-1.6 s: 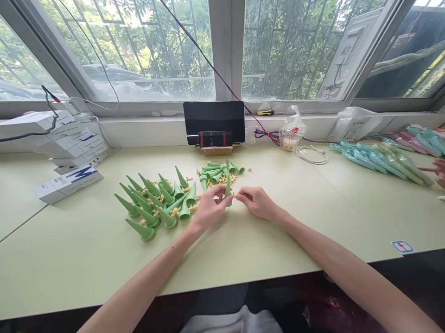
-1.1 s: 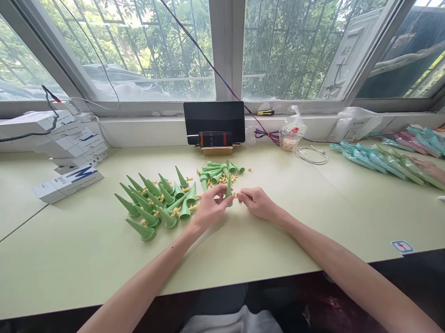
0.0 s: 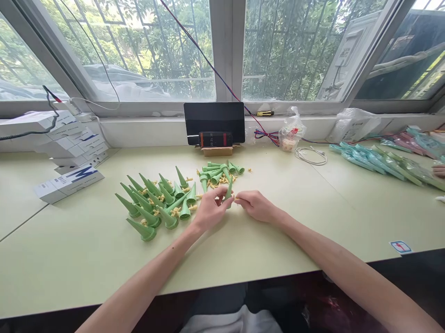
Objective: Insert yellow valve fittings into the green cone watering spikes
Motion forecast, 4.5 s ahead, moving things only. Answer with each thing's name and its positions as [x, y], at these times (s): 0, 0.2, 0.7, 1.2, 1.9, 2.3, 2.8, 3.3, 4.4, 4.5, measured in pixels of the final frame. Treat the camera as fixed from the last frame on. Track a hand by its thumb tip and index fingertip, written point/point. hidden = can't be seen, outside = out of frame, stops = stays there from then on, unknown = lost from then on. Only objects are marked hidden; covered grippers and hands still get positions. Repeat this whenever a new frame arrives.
right hand: [237, 200]/[245, 208] [238, 199]/[241, 208] [235, 200]/[237, 201] [238, 197]/[242, 205] [236, 200]/[240, 203] [238, 198]/[244, 206] [235, 201]/[237, 202] [237, 199]/[245, 206] stops

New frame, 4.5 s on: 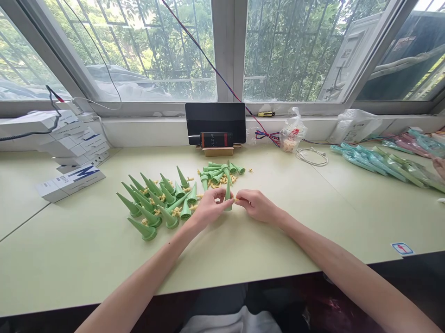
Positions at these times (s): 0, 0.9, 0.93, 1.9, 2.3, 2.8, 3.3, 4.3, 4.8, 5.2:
green cone watering spike: [228, 194] [229, 194] [229, 194] [229, 195] [229, 195] [230, 196] [238, 197] [186, 175] [188, 181] [187, 185]
left hand: [235, 200]/[233, 202] [236, 200]/[234, 204] [236, 200]/[234, 204] [237, 200]/[234, 203] [235, 200]/[233, 204] [236, 201]/[235, 205] [240, 202]/[241, 195] [244, 220]/[243, 229] stops
right hand: [238, 201]/[244, 207] [237, 202]/[243, 207] [237, 202]/[243, 207] [237, 202]/[246, 208] [237, 202]/[241, 208] [236, 200]/[235, 191] [243, 193]/[246, 195] [188, 167]/[193, 173] [188, 171]/[194, 177] [188, 176]/[196, 182]

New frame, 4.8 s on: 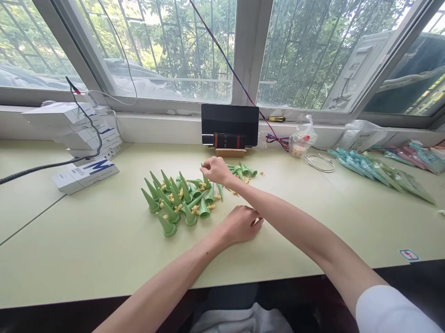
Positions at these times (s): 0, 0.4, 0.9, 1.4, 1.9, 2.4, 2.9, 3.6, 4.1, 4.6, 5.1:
green cone watering spike: [220, 190] [220, 190] [220, 190] [220, 190] [225, 189] [238, 193] [250, 205] [240, 195] [242, 196] [245, 198] [247, 199]
yellow valve fitting: hidden hidden hidden hidden hidden hidden hidden hidden [242, 195] [247, 196] [250, 191]
left hand: [258, 220]/[256, 228] [258, 219]/[256, 228] [258, 220]/[257, 228] [261, 222]/[255, 231] [260, 221]/[254, 230] [262, 212]/[249, 226] [246, 190]/[246, 190] [235, 177]/[233, 182] [239, 179]/[236, 187] [242, 180]/[238, 187] [243, 183]/[237, 187]
right hand: [203, 169]/[209, 175] [204, 174]/[211, 180] [203, 175]/[209, 176] [223, 180]/[220, 176] [221, 183]/[220, 180] [235, 193]/[237, 190] [249, 196]/[250, 195] [245, 195]/[239, 193] [243, 199]/[240, 199] [249, 197]/[252, 202] [253, 186]/[252, 190]

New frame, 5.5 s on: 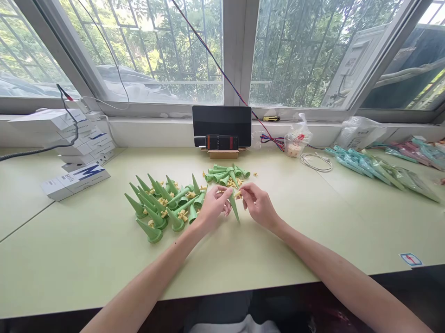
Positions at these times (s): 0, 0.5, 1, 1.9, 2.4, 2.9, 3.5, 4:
right hand: [242, 191]/[241, 195] [243, 190]/[242, 194] [241, 191]/[241, 194] [238, 195]/[243, 200] [239, 195]/[246, 204] [239, 193]/[240, 197] [238, 196]/[241, 206] [239, 193]/[243, 206]

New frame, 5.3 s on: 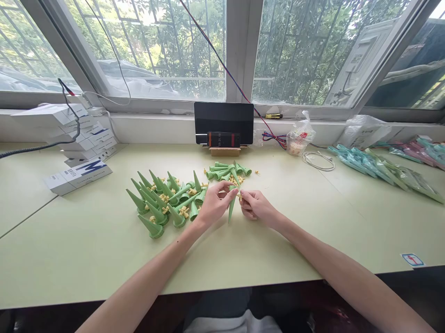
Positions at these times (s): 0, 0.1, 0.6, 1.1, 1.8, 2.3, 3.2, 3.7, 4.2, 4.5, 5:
yellow valve fitting: [239, 195] [239, 195] [237, 194] [239, 196] [241, 196] [236, 193] [241, 196] [239, 192] [239, 193] [243, 197] [246, 201]
left hand: [241, 190]/[237, 189] [240, 190]/[237, 191] [236, 185]/[232, 195] [239, 187]/[236, 194] [241, 189]/[237, 192] [234, 184]/[231, 195] [239, 189]/[235, 192] [233, 184]/[229, 197] [237, 187]/[233, 197] [240, 190]/[238, 194] [244, 198]/[243, 195]
right hand: [239, 189]/[246, 204] [239, 189]/[245, 204] [237, 196]/[239, 200] [241, 192]/[249, 205] [243, 186]/[246, 202] [239, 195]/[243, 204] [241, 190]/[245, 205] [237, 194]/[239, 195] [240, 193]/[245, 202] [242, 187]/[250, 201] [239, 198]/[251, 204]

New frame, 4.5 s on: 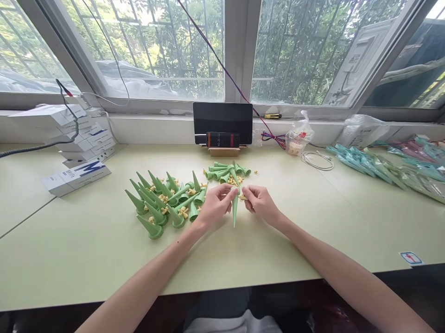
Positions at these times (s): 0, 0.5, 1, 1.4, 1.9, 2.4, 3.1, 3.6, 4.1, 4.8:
green cone watering spike: [235, 206] [236, 209] [231, 198] [232, 200] [232, 205] [233, 205] [232, 201] [233, 206] [236, 206] [232, 201]
left hand: [239, 190]/[238, 194] [243, 198]/[242, 195] [233, 183]/[232, 193] [235, 185]/[233, 195] [237, 190]/[236, 188] [238, 190]/[235, 191] [236, 186]/[234, 196] [238, 193]/[237, 193] [240, 193]/[238, 193] [234, 185]/[233, 194]
right hand: [241, 187]/[249, 201] [238, 198]/[250, 204] [239, 193]/[244, 203] [240, 194]/[243, 205] [239, 191]/[244, 206] [238, 189]/[244, 206] [240, 193]/[246, 205] stops

